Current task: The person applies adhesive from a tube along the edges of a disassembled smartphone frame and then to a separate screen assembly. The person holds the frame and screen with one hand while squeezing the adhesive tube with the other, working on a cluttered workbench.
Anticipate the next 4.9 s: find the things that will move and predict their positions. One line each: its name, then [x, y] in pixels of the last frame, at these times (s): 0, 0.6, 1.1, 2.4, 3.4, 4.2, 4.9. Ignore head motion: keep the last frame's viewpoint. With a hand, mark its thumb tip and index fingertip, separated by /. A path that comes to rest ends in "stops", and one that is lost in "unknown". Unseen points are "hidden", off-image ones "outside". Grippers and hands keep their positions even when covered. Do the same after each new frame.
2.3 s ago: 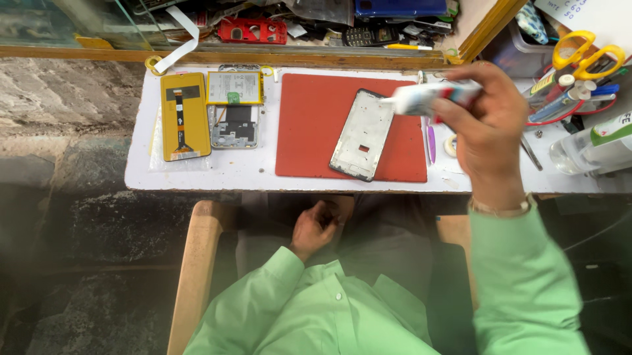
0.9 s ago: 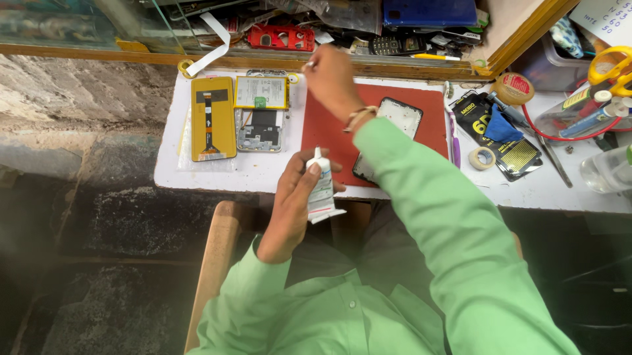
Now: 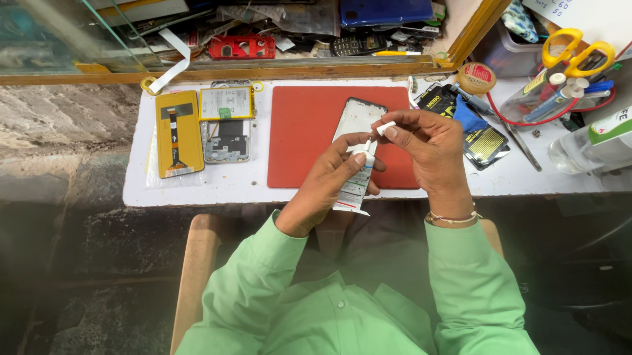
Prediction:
white adhesive tube: [355, 180] [356, 184] [354, 183] [388, 190] [504, 108] stops
small white tube cap: [386, 127] [384, 128] [373, 131] [391, 141] [498, 82] stops
silver phone frame with black rim: [355, 133] [355, 133] [355, 133] [355, 133] [355, 133] [355, 142] [296, 128]
left hand: [361, 154]/[372, 139] [362, 156]/[373, 140] [361, 158]/[372, 145] [386, 171]/[380, 136] [289, 146]/[289, 146] [375, 194]/[332, 143] [320, 161]/[268, 134]
right hand: [388, 129]/[385, 118] [388, 129]/[384, 117] [379, 134]/[371, 122] [395, 196]/[398, 174] [521, 160]/[536, 157] [498, 139]/[531, 134] [491, 126]/[536, 117]

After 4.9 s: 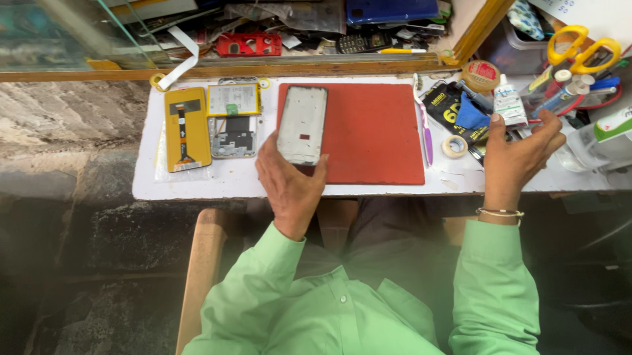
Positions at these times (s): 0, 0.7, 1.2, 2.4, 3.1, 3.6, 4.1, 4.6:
white adhesive tube: [509, 105] [509, 105] [530, 122] [452, 207] [466, 223] [460, 219] [460, 211] [423, 219]
small white tube cap: [504, 80] [504, 80] [524, 88] [444, 194] [458, 216] [450, 205] [433, 199] hidden
yellow-backed phone screen: [188, 129] [188, 129] [189, 127] [164, 110] [370, 138] stops
left hand: [324, 158]/[274, 131] [202, 113]/[158, 113] [217, 109]/[165, 113] [158, 88]/[149, 81] [384, 144]/[366, 122] outside [424, 219]/[440, 184] [400, 225]/[396, 208]
right hand: [496, 124]/[542, 115] [499, 120]/[540, 109] [535, 134]/[549, 133] [465, 219]/[462, 200] [479, 230]/[476, 213] [480, 229]/[468, 209] [470, 221]/[466, 201] [434, 225]/[430, 209]

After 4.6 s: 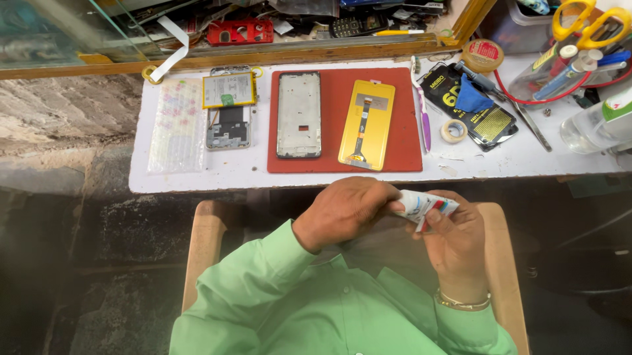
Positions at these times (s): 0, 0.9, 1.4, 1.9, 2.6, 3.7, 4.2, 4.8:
white adhesive tube: [423, 207] [455, 204] [416, 196] [393, 204] [409, 201] [489, 121] [468, 91] [456, 88]
yellow-backed phone screen: [366, 125] [366, 125] [366, 125] [365, 127] [365, 130] [385, 82] [379, 85] [385, 93]
left hand: [399, 213]/[394, 196] [183, 88]/[176, 91] [360, 88]/[361, 73] [382, 81]/[373, 74] [381, 60]/[371, 56] [393, 46]/[392, 47] [389, 51]/[390, 50] [401, 69]/[396, 63]
right hand: [435, 213]/[431, 197] [462, 213]/[464, 196] [428, 201]/[420, 187] [403, 207]/[398, 196] [419, 206]/[414, 193] [482, 132]/[503, 117] [464, 97]/[489, 85] [454, 96]/[477, 83]

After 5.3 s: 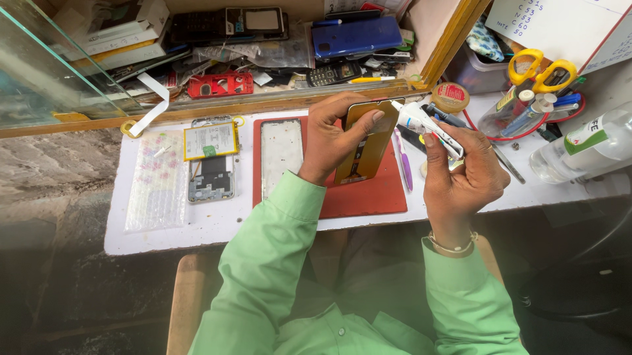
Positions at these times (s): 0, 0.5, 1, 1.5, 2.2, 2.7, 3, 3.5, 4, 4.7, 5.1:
white adhesive tube: [428, 127] [426, 126] [433, 126] [434, 124] [431, 124] [435, 124] [427, 124] [435, 130] [418, 172] [347, 183] [351, 182]
yellow-backed phone screen: [365, 142] [365, 143] [366, 142] [366, 142] [366, 142] [365, 142] [366, 143] [362, 141] [341, 163] [354, 169] [357, 169]
left hand: [379, 116]/[374, 108] [379, 116]/[375, 106] [377, 115]/[373, 107] [377, 114]/[373, 107] [377, 115]/[373, 106] [377, 114]/[372, 107] [377, 115]/[372, 106] [372, 116]/[368, 105] [318, 163]/[312, 151] [324, 181]/[316, 168] [325, 183]/[317, 168]
right hand: [427, 134]/[444, 123] [426, 131]/[443, 122] [432, 132]/[449, 123] [435, 131]/[451, 121] [431, 131]/[447, 122] [437, 132]/[454, 124] [428, 131]/[444, 122] [438, 137]/[452, 128] [421, 178]/[437, 171] [352, 187]/[360, 174] [355, 185]/[363, 172]

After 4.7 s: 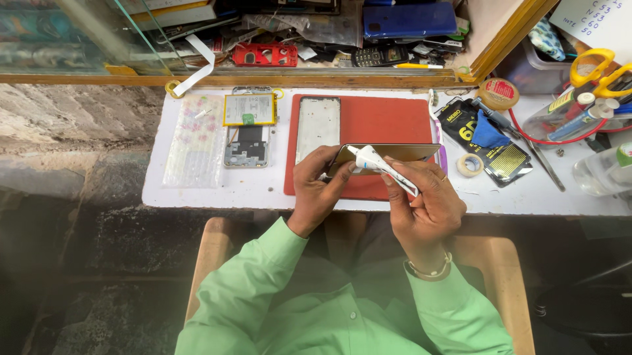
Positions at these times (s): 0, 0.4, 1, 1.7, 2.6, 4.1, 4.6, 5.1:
white adhesive tube: [381, 168] [385, 167] [388, 168] [396, 168] [416, 170] [452, 172] [455, 159] [437, 116]
yellow-backed phone screen: [385, 156] [388, 156] [385, 156] [379, 159] [373, 161] [368, 161] [362, 143] [417, 125]
left hand: [353, 165]/[347, 150] [354, 166]/[349, 151] [354, 165]/[348, 150] [349, 166]/[344, 150] [343, 167]/[337, 151] [334, 166]/[328, 151] [330, 158]/[319, 145] [378, 150]/[364, 124]
right hand: [385, 172]/[396, 160] [387, 171]/[398, 158] [390, 173]/[401, 161] [398, 172]/[410, 161] [416, 171]/[428, 163] [452, 174]/[465, 169] [464, 171]/[462, 160] [448, 123]/[451, 111]

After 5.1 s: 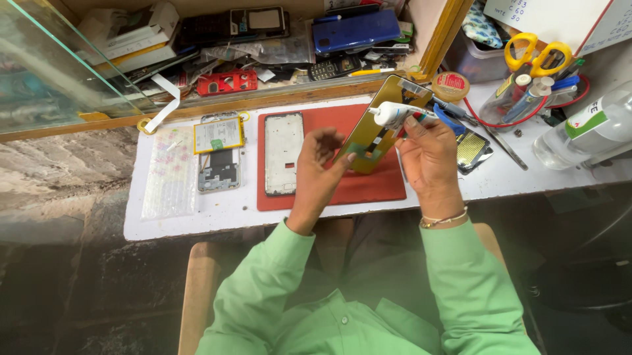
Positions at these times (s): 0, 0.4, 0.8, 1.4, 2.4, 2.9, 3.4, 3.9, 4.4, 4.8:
white adhesive tube: [399, 115] [404, 124] [415, 129] [397, 123] [389, 124] [401, 123] [413, 123] [428, 122] [435, 122] [452, 143]
yellow-backed phone screen: [383, 126] [375, 134] [374, 137] [375, 139] [377, 138] [376, 138] [375, 138] [372, 137] [372, 137] [358, 136]
left hand: [352, 155]/[334, 132] [367, 131]/[366, 116] [367, 137]/[366, 125] [371, 137]/[371, 125] [371, 138]/[370, 126] [370, 138]/[369, 125] [369, 137]/[368, 125] [367, 138]/[366, 125] [366, 139]/[364, 125] [360, 129]/[348, 104]
right hand: [409, 121]/[411, 109] [414, 130]/[413, 107] [424, 134]/[437, 122] [396, 126]/[409, 116] [389, 127]/[400, 118] [401, 126]/[412, 118] [413, 124]/[427, 115] [427, 124]/[443, 116] [435, 123]/[451, 115] [454, 146]/[471, 138]

